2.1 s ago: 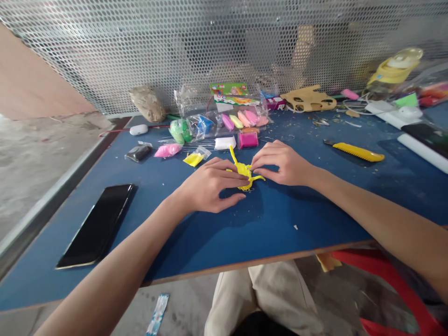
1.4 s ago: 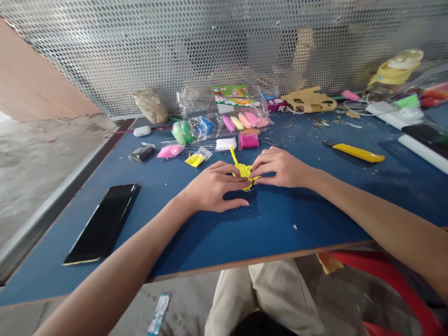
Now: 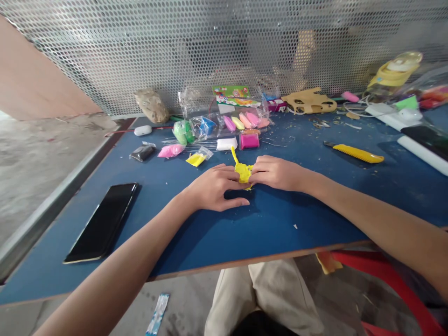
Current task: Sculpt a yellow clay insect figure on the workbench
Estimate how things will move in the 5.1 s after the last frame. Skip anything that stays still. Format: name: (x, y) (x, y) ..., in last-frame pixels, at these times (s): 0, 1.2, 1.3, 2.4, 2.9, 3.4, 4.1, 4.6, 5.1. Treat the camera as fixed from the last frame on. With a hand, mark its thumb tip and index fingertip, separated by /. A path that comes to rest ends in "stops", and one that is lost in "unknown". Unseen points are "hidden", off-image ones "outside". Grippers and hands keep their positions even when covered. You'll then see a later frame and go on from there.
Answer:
left hand: (248, 204)/(252, 191) (249, 203)/(254, 186) (248, 200)/(252, 183) (249, 200)/(252, 180) (248, 197)/(251, 178) (250, 196)/(252, 174) (253, 204)/(251, 177) (253, 202)/(249, 180) (253, 200)/(253, 177)
right hand: (254, 182)/(250, 184) (253, 175)/(251, 176) (253, 176)/(250, 176) (262, 180)/(251, 177) (263, 179)/(253, 177) (264, 172)/(258, 175) (254, 180)/(255, 188) (256, 188)/(251, 178) (259, 181)/(254, 168)

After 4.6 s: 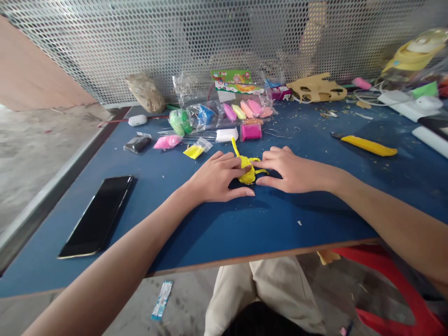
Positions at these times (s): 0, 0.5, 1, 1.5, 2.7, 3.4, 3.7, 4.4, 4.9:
left hand: (254, 197)/(250, 173) (254, 195)/(254, 170) (254, 191)/(251, 164) (259, 202)/(252, 172) (269, 200)/(248, 176) (267, 211)/(251, 179) (255, 208)/(245, 182) (254, 213)/(254, 184) (252, 207)/(252, 186)
right hand: (257, 182)/(252, 172) (260, 174)/(255, 161) (274, 138)/(268, 105) (281, 141)/(271, 111) (281, 151)/(267, 119) (286, 164)/(261, 120) (259, 183)/(244, 136) (253, 176)/(250, 174) (269, 177)/(254, 179)

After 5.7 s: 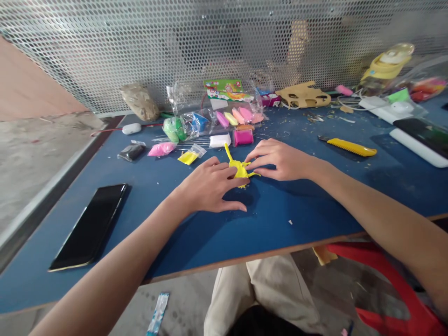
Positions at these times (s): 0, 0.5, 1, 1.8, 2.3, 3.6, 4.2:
left hand: (248, 209)/(249, 183) (246, 209)/(241, 182) (250, 210)/(246, 189) (247, 208)/(247, 185) (243, 208)/(240, 182) (230, 188)/(229, 166) (252, 205)/(242, 165)
right hand: (257, 172)/(248, 173) (251, 179)/(247, 175) (246, 181)/(244, 176) (251, 173)/(246, 173) (255, 184)/(235, 171) (254, 195)/(225, 147) (257, 194)/(239, 171)

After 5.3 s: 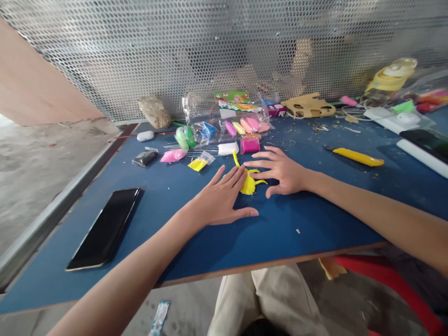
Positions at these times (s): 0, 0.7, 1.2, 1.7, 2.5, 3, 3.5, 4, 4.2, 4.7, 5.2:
yellow clay insect figure: (248, 182) (246, 180) (245, 181) (245, 182) (245, 179) (245, 179) (244, 177) (244, 177) (246, 176) (242, 172) (245, 156)
left hand: (259, 215)/(249, 173) (267, 229)/(244, 179) (266, 231)/(245, 179) (250, 207)/(245, 180) (244, 196)/(245, 185) (247, 194)/(246, 187) (249, 191)/(246, 187) (243, 185)/(242, 179) (242, 180)/(242, 178) (242, 177)/(243, 172) (242, 165)/(237, 147)
right hand: (264, 199)/(249, 179) (267, 204)/(246, 181) (266, 211)/(244, 186) (259, 203)/(245, 182) (253, 191)/(251, 190) (253, 190)/(252, 190) (254, 191)/(250, 180) (254, 185)/(246, 185) (250, 186)/(245, 174) (250, 178)/(246, 174) (248, 144)/(245, 143)

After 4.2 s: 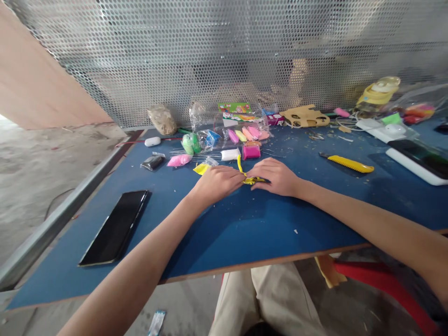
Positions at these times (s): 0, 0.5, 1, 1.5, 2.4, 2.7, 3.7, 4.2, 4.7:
yellow clay insect figure: (247, 179) (244, 176) (247, 161) (248, 159) (250, 164) (250, 167) (248, 164) (244, 176) (245, 177)
left hand: (244, 183)/(244, 181) (244, 180)/(244, 176) (245, 169)/(240, 153) (251, 177)/(246, 162) (247, 167)/(243, 164) (249, 171)/(247, 165) (233, 150)/(234, 154) (214, 147)/(242, 166) (243, 171)/(241, 167)
right hand: (252, 189)/(247, 178) (251, 181)/(247, 177) (250, 151)/(247, 149) (251, 171)/(252, 160) (254, 169)/(250, 157) (253, 166)/(255, 164) (256, 157)/(258, 157) (256, 184)/(249, 184) (265, 164)/(258, 157)

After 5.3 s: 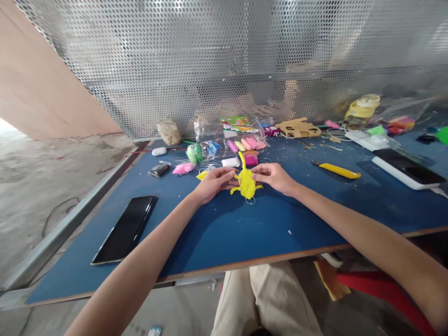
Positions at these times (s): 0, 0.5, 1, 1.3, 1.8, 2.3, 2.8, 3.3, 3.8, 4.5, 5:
yellow clay insect figure: (246, 182) (245, 180) (246, 177) (246, 174) (241, 171) (243, 173) (239, 170) (243, 169) (241, 181) stops
left hand: (236, 174)/(237, 172) (235, 168)/(236, 170) (238, 172)/(237, 174) (244, 175)/(236, 165) (245, 179)/(239, 172) (246, 182)/(245, 171) (243, 175)/(243, 166) (244, 180)/(243, 166) (244, 189)/(242, 167) (226, 186)/(229, 175) (232, 192)/(233, 179)
right hand: (251, 178)/(249, 174) (252, 174)/(249, 172) (251, 171)/(250, 167) (250, 170)/(251, 166) (247, 175)/(244, 168) (247, 175)/(248, 173) (244, 182)/(246, 185) (243, 187)/(242, 185) (255, 183)/(249, 170) (256, 181)/(254, 179) (257, 185)/(254, 181)

